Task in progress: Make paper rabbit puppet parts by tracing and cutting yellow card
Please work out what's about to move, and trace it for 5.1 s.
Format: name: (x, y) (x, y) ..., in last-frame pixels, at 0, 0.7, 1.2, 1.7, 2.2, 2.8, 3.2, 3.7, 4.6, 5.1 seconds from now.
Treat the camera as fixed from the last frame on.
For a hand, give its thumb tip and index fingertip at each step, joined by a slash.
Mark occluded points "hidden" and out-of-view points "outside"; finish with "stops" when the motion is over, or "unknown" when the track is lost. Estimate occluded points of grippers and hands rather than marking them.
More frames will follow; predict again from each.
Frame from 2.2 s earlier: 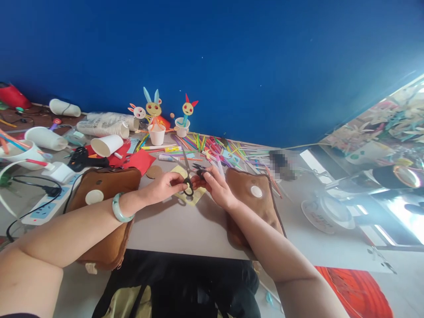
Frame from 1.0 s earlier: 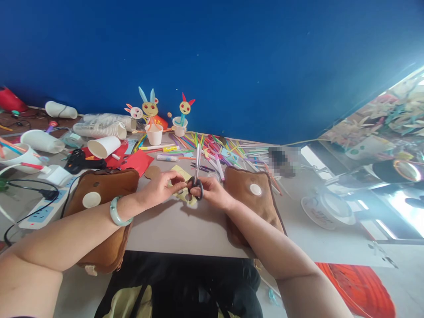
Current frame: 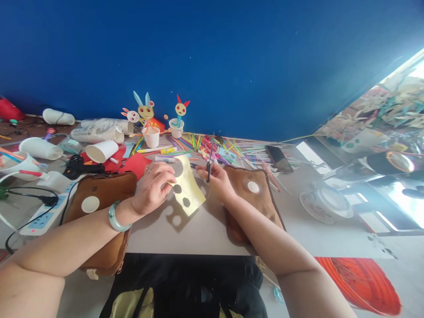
black-handled scissors: (210, 161) (204, 167) (215, 160) (208, 166) (202, 170) (213, 170) (205, 175) (199, 178) (198, 179) (200, 177)
yellow card with round holes: (187, 187) (184, 187) (189, 175) (185, 179) (180, 179) (172, 169) (173, 169) (175, 174) (174, 176) (173, 178)
left hand: (168, 178)/(173, 183) (170, 179)/(171, 182) (173, 171)/(175, 163) (187, 190)/(187, 187) (181, 174)/(181, 178) (170, 163)/(173, 162) (169, 164)/(168, 170) (171, 168)/(170, 174) stops
right hand: (197, 171)/(204, 172) (194, 183)/(200, 179) (199, 174)/(209, 173) (194, 177)/(206, 177) (190, 182)/(202, 180) (204, 179)/(215, 175) (203, 190)/(214, 183) (198, 192)/(211, 187) (196, 189)/(212, 187) (195, 186)/(213, 185)

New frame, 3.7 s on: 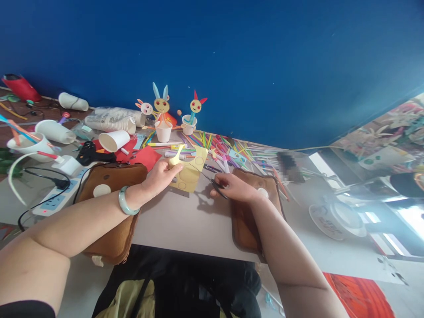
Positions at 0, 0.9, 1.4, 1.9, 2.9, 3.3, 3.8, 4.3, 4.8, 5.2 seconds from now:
black-handled scissors: (210, 178) (209, 179) (212, 177) (204, 176) (211, 178) (213, 175) (212, 175) (218, 169) (205, 177) (227, 165)
yellow card with round holes: (187, 171) (186, 173) (184, 176) (182, 174) (178, 170) (178, 171) (179, 172) (185, 181) (188, 196) (203, 175)
right hand: (208, 192)/(221, 189) (207, 190)/(222, 189) (206, 186)/(223, 187) (206, 185)/(218, 188) (217, 184)/(220, 181) (218, 182)/(220, 179) (212, 182)/(219, 179) (207, 176)/(219, 176) (197, 190)/(207, 187) (211, 172)/(222, 177)

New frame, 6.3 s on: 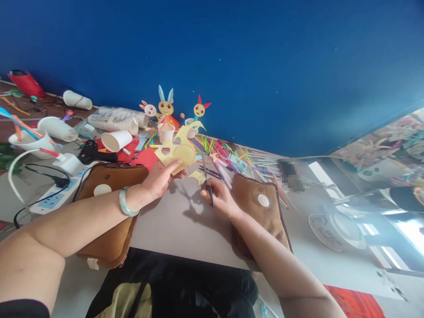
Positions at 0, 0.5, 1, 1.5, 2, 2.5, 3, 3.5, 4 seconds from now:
yellow card with round holes: (181, 153) (185, 160) (187, 162) stops
left hand: (184, 160)/(186, 162) (187, 166)/(189, 165) stops

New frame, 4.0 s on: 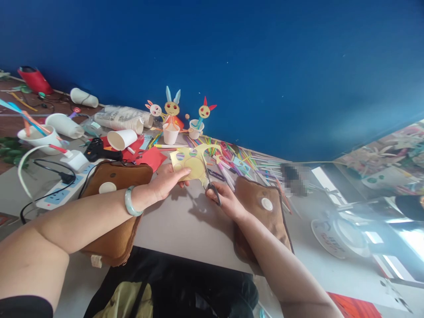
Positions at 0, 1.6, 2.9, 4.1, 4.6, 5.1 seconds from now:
black-handled scissors: (209, 180) hidden (240, 173) (237, 175) stops
yellow card with round holes: (192, 164) (194, 164) (208, 168) (208, 170) (211, 173) (211, 175)
left hand: (192, 168)/(193, 168) (192, 171)/(193, 175) (204, 173)/(203, 174) (204, 174)/(200, 180) (205, 179)/(202, 184) (209, 181)/(206, 183)

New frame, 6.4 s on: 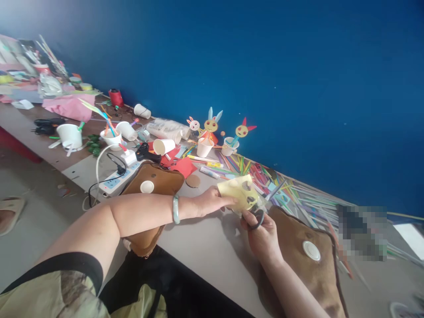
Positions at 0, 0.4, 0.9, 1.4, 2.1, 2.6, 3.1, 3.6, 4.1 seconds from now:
black-handled scissors: (260, 208) (266, 206) (240, 215) (237, 212) (241, 210) (237, 211) (244, 209) stops
yellow card with round holes: (239, 193) (237, 192) (229, 170) (228, 172) (228, 174) (225, 173) (233, 185) stops
left hand: (241, 201)/(241, 196) (242, 202)/(239, 192) (236, 178)/(230, 174) unknown
right hand: (243, 208)/(250, 221) (249, 208)/(245, 217) (231, 226)/(238, 234) (234, 224)/(234, 234) (236, 222)/(231, 229) (233, 222)/(229, 232) (241, 222)/(233, 227) stops

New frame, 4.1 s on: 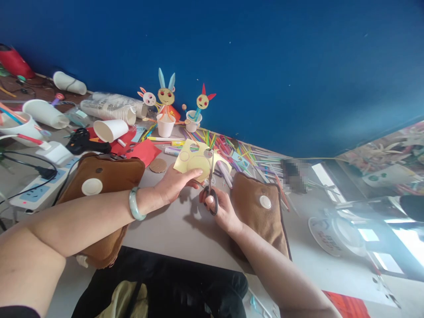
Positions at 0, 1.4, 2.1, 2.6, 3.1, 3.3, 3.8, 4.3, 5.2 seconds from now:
black-handled scissors: (210, 182) (210, 183) (209, 183) (209, 180) (228, 181) (233, 181) (235, 183) (239, 182) (234, 180)
yellow card with round holes: (197, 161) (197, 158) (196, 153) (195, 152) (195, 152) (205, 166) (209, 180) (212, 180) (208, 166)
left hand: (203, 169)/(202, 168) (202, 166)/(201, 164) (200, 163)/(201, 159) (199, 159)/(199, 154) (199, 161)/(199, 160) (205, 175)/(207, 173) (210, 191)/(209, 188) (214, 198)/(212, 194) (206, 175)/(204, 180)
right hand: (207, 196)/(204, 202) (207, 197)/(207, 204) (204, 195)/(208, 203) (203, 191)/(208, 204) (210, 191)/(213, 197) (209, 189)/(215, 194) (211, 188)/(218, 189) (214, 186)/(221, 184) (213, 187)/(218, 192)

